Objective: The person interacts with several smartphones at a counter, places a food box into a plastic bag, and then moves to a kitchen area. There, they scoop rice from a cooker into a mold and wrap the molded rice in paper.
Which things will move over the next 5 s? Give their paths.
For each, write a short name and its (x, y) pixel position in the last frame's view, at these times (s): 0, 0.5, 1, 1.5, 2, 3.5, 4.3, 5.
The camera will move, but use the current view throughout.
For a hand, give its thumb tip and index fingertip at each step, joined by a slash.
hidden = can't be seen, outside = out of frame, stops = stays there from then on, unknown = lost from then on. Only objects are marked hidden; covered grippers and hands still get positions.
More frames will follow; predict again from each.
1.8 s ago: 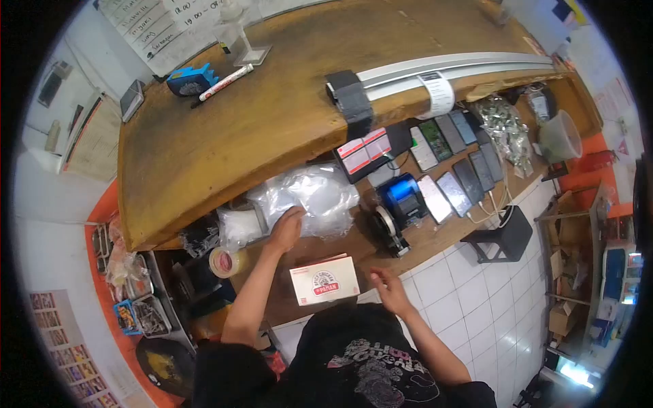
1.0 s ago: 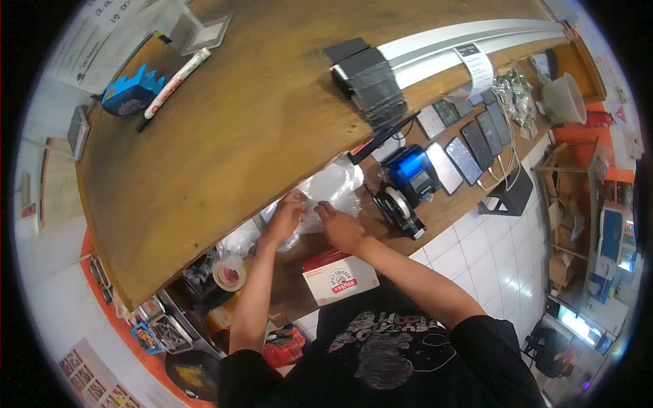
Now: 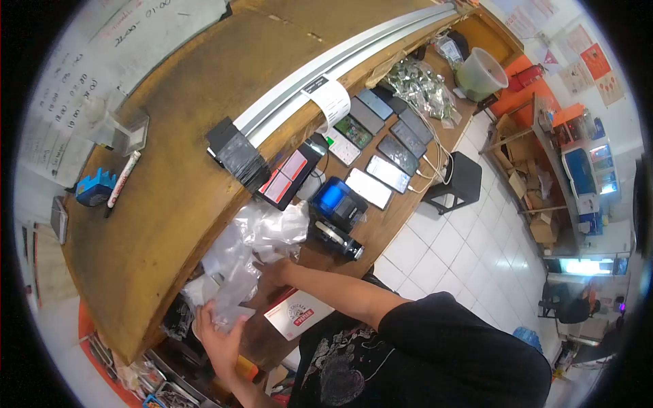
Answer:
clear plastic bag: (232, 283) (266, 354) (371, 306) (397, 251) (402, 221) (388, 211) (403, 195) (387, 183)
left hand: (227, 313)/(214, 303) (255, 383)/(257, 383) (387, 349)/(378, 355) (432, 295)/(420, 299) (449, 260)/(440, 280) (432, 243)/(425, 264) (437, 213)/(444, 236) (366, 278)/(326, 294)
right hand: (270, 278)/(261, 267) (354, 195)/(349, 194) (406, 119)/(398, 107) (406, 114)/(399, 104) (406, 112)/(400, 104) (399, 112)/(392, 102) (389, 99)/(381, 87) (417, 125)/(410, 137)

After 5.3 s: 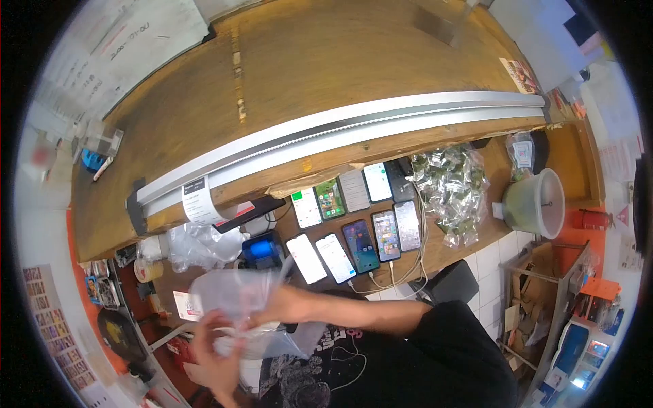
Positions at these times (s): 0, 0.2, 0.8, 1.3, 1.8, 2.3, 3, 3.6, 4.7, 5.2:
clear plastic bag: (245, 309) (267, 318) (239, 302) (242, 324) (234, 296) (259, 312) (244, 313) (197, 341) (151, 352) (136, 331)
red and white food box with logo: (189, 305) (189, 305) (189, 305) (189, 305) (189, 305) (189, 305) (189, 305) (189, 305) (191, 302) (200, 268)
left hand: (243, 336)/(218, 313) (250, 337)/(233, 329) (218, 320)/(179, 300) (227, 331)/(217, 321) (219, 315)/(201, 299) (256, 360)/(245, 348) (217, 368)/(208, 336) (179, 381)/(171, 360) (144, 358)/(133, 344) (127, 343)/(120, 328)
right hand: (241, 319)/(237, 309) (250, 339)/(258, 331) (281, 283)/(291, 278) (372, 198)/(374, 178) (271, 270)/(265, 263) (274, 292)/(274, 283) (270, 296)/(262, 281) outside (187, 314)/(162, 292) (186, 286)/(173, 265)

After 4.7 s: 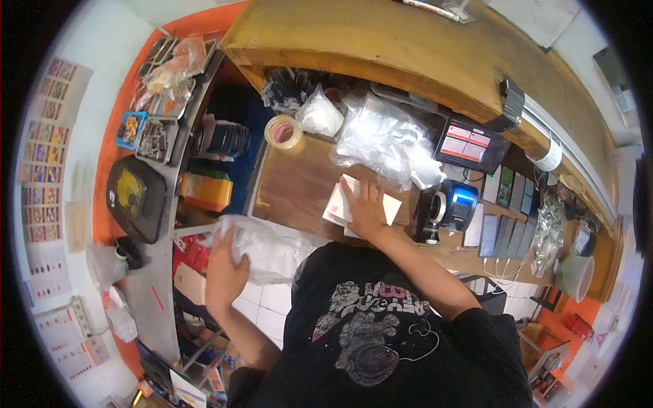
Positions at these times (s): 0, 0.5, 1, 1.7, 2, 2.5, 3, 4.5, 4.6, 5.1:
clear plastic bag: (267, 252) (263, 206) (250, 224) (341, 212) (313, 209) (322, 211) (333, 211) stops
red and white food box with logo: (362, 206) (395, 176) (393, 182) (393, 182) (393, 182) (393, 182) (392, 180) (337, 207) stops
red and white food box with label: (352, 228) (352, 228) (356, 198) (379, 209) (336, 201) (358, 218) (369, 209) hidden hidden hidden
left hand: (242, 256)/(231, 224) (218, 220)/(218, 188) (227, 223)/(223, 190) (308, 224)/(316, 176) (282, 223)/(285, 179) (281, 227)/(287, 186) (293, 237)/(292, 185) (292, 243)/(288, 195) (293, 242)/(289, 194) (292, 232)/(289, 184)
right hand: (350, 217)/(345, 174) (377, 185)/(381, 154) (343, 219)/(344, 179) (346, 229)/(336, 196) (317, 211)/(303, 198) (343, 218)/(332, 188) (386, 182)/(389, 161) (416, 160)/(417, 159) (417, 155)/(416, 155) (438, 150)/(437, 150)

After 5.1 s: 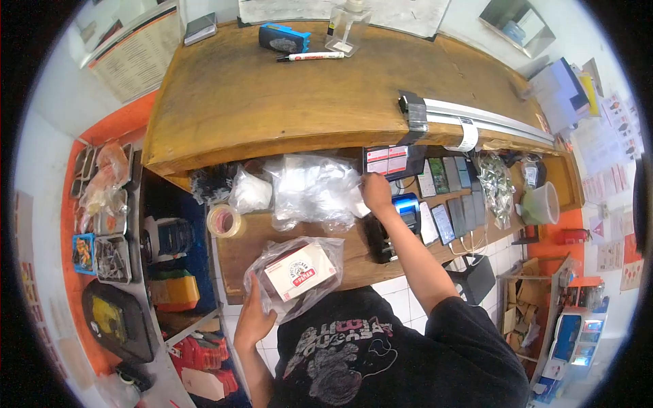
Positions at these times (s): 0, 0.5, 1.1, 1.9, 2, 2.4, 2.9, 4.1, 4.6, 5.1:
clear plastic bag: (294, 277) (293, 270) (287, 281) (297, 269) (294, 269) (289, 268) (292, 258) (294, 261) stops
red and white food box with logo: (300, 271) (288, 275) (285, 284) (299, 264) (297, 265) (291, 266) (297, 259) (297, 253) (301, 253) (305, 256)
left hand: (272, 309)/(250, 270) (265, 302)/(244, 267) (258, 307)/(250, 285) (311, 281)/(302, 259) (319, 280)/(307, 258) (307, 261)/(296, 243) (306, 264)/(306, 252) (296, 268)/(297, 259) (290, 266)/(288, 260) (294, 274)/(288, 266)
right hand: (364, 181)/(364, 180) (288, 259)/(283, 252) (340, 293)/(339, 280) (301, 279)/(297, 264) (297, 278)/(297, 261) (318, 271)/(302, 266) (251, 198)/(245, 190) (304, 259)/(301, 254) (309, 267)/(301, 263) (304, 266)/(299, 264)

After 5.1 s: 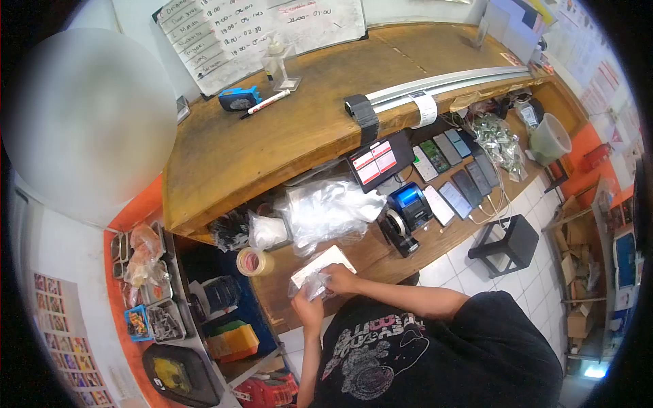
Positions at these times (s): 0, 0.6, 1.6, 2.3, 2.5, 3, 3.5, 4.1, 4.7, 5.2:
clear plastic bag: (319, 275) (319, 273) (320, 270) (323, 273) (323, 273) (328, 275) (331, 268) stops
printed paper receipt: (424, 109) (424, 109) (424, 109) (424, 109) (424, 109) (424, 109) (422, 106) (417, 226) (419, 263) (422, 274)
left hand: (317, 288)/(310, 282) (327, 281)/(320, 279) (323, 278)/(311, 275) (336, 303)/(328, 304) (353, 304)/(341, 304) (337, 277)/(321, 265) (346, 271)/(317, 255) (426, 221)/(417, 217) (422, 254)/(419, 250) (422, 253)/(421, 251)
right hand: (324, 278)/(319, 278) (334, 279)/(334, 278) (333, 279)/(331, 276) (394, 179)/(392, 164) (393, 176)/(392, 162) (431, 154)/(427, 150) (432, 117)/(431, 112) (430, 224)/(425, 223) (412, 239)/(411, 243) (435, 274)/(436, 275)

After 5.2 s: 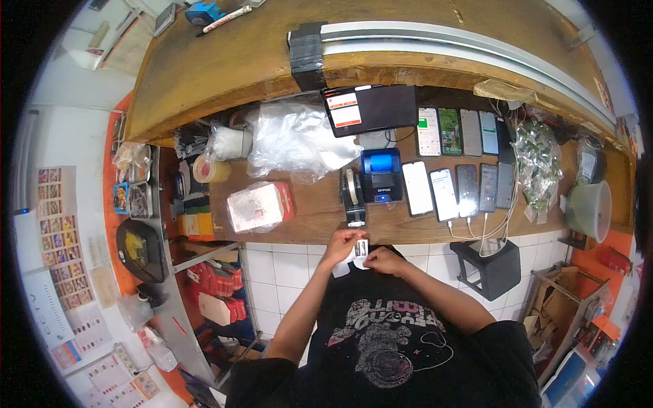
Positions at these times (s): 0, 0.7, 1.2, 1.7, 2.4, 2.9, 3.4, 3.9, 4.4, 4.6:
clear plastic bag: (259, 207) (254, 213) (253, 209) outside outside stops
red and white food box with logo: (255, 207) (251, 210) (256, 209) outside outside stops
red and white food box with label: hidden hidden hidden (287, 5) outside stops
printed paper receipt: (357, 253) (260, 227) (262, 230) outside outside stops
left hand: (362, 235)/(365, 232) (236, 222)/(230, 215) (228, 221)/(224, 211) (287, 262)/(288, 269) (367, 282)/(374, 282) (368, 288)/(371, 281) (385, 290)/(384, 286) (372, 284)/(374, 281) (369, 277)/(366, 269) (373, 278)/(369, 269)
right hand: (365, 264)/(367, 264) (268, 223)/(269, 219) (236, 215)/(246, 210) unknown

